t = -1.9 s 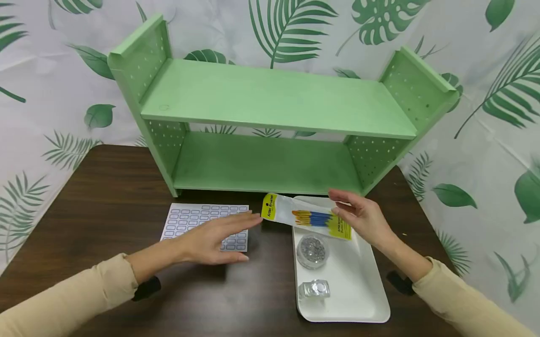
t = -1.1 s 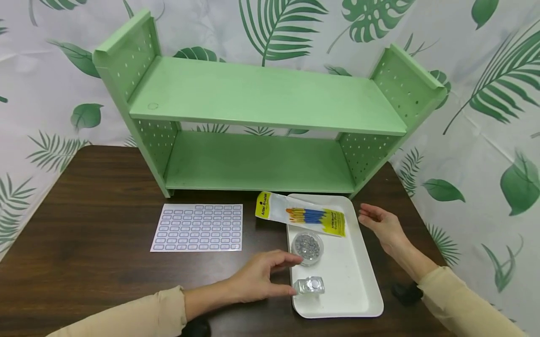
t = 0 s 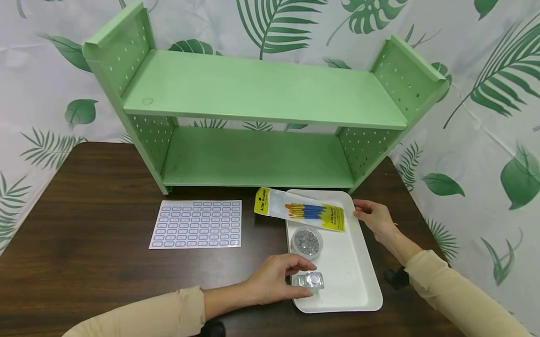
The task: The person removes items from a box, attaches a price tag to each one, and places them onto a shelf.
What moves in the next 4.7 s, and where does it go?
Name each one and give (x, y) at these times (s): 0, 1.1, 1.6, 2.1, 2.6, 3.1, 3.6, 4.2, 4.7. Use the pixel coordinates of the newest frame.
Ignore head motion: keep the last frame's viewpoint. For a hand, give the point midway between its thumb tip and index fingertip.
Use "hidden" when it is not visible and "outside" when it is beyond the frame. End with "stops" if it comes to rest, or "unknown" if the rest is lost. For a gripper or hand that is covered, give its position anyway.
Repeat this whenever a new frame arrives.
clear glass perfume bottle: (308, 281) (287, 249) (221, 244) (213, 253) (210, 255) stops
left hand: (316, 281) (291, 240) (225, 234) (215, 246) (211, 251) (210, 253) (204, 243) (162, 208) (164, 209)

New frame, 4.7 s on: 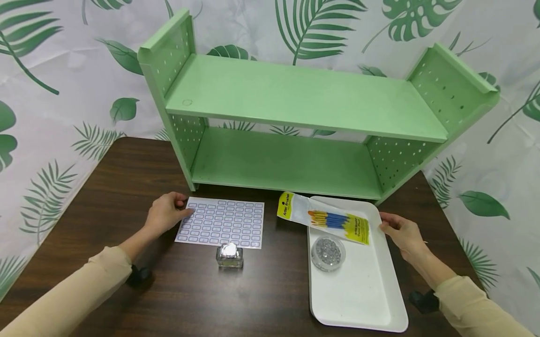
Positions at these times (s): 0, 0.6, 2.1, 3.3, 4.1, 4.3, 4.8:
right hand: (382, 221) (382, 220) (270, 218) (265, 215) (271, 208) (272, 206) (274, 203)

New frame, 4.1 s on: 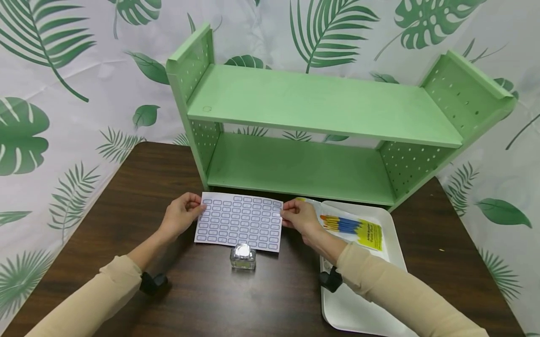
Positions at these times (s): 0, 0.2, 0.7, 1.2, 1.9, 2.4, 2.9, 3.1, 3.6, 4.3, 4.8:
left hand: (205, 205) (206, 205) (207, 203) (207, 202) (207, 201) (210, 201) (212, 201) (212, 201) (214, 202) stops
right hand: (283, 211) (285, 209) (286, 206) (288, 205) (296, 196) (280, 187) (259, 189) (253, 191) (246, 197) (248, 200) (250, 202)

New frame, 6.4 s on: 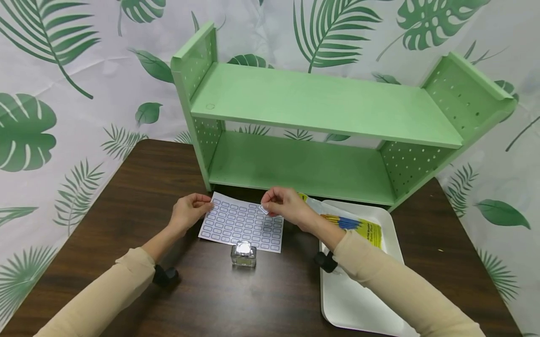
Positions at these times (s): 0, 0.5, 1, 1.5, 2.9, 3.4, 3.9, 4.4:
small blue-bordered price sticker: (265, 210) (266, 211) (266, 212) (266, 213) (263, 224) (251, 245) (244, 259) (244, 259)
left hand: (213, 203) (213, 204) (209, 203) (245, 205) (262, 224) (248, 244) (241, 260) (240, 261)
right hand: (266, 205) (267, 207) (268, 208) (267, 210) (268, 223) (259, 247) (251, 261) (251, 260)

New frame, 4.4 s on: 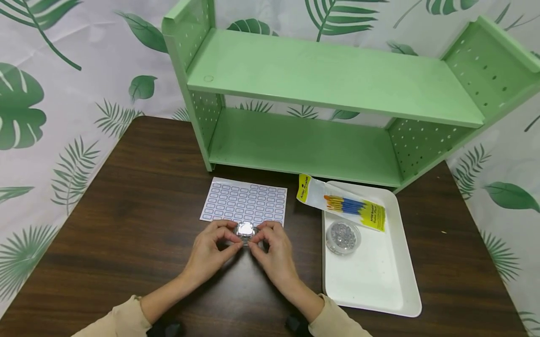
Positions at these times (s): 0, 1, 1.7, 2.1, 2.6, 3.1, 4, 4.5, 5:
clear glass perfume bottle: (245, 234) (245, 234) (246, 235) (247, 234) (247, 235) (247, 235) (262, 222) (287, 146) (307, 68)
small blue-bordered price sticker: (246, 243) (245, 242) (246, 242) (246, 241) (247, 239) (247, 240) (263, 224) (292, 147) (311, 64)
left hand: (242, 245) (243, 245) (243, 244) (241, 242) (227, 216) (192, 134) (198, 125) stops
right hand: (253, 244) (254, 244) (256, 236) (255, 234) (256, 236) (256, 236) (275, 222) (306, 146) (324, 63)

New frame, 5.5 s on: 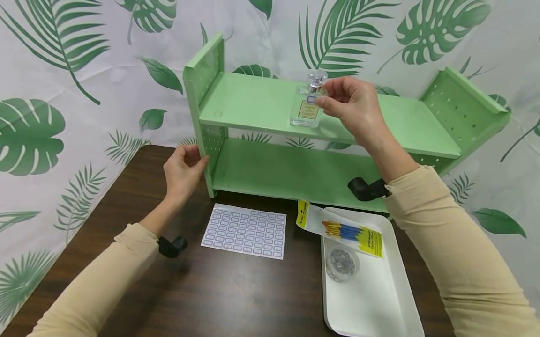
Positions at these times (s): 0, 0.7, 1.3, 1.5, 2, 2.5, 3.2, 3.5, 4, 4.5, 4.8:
left hand: (206, 153) (206, 153) (206, 153) (206, 153) (206, 152) (206, 153) (205, 153) (205, 153) (205, 154) (224, 202) (278, 235)
right hand: (322, 95) (322, 96) (322, 97) (324, 96) (359, 97) (396, 148) (405, 224) (406, 234) (403, 240) (399, 242) (399, 242)

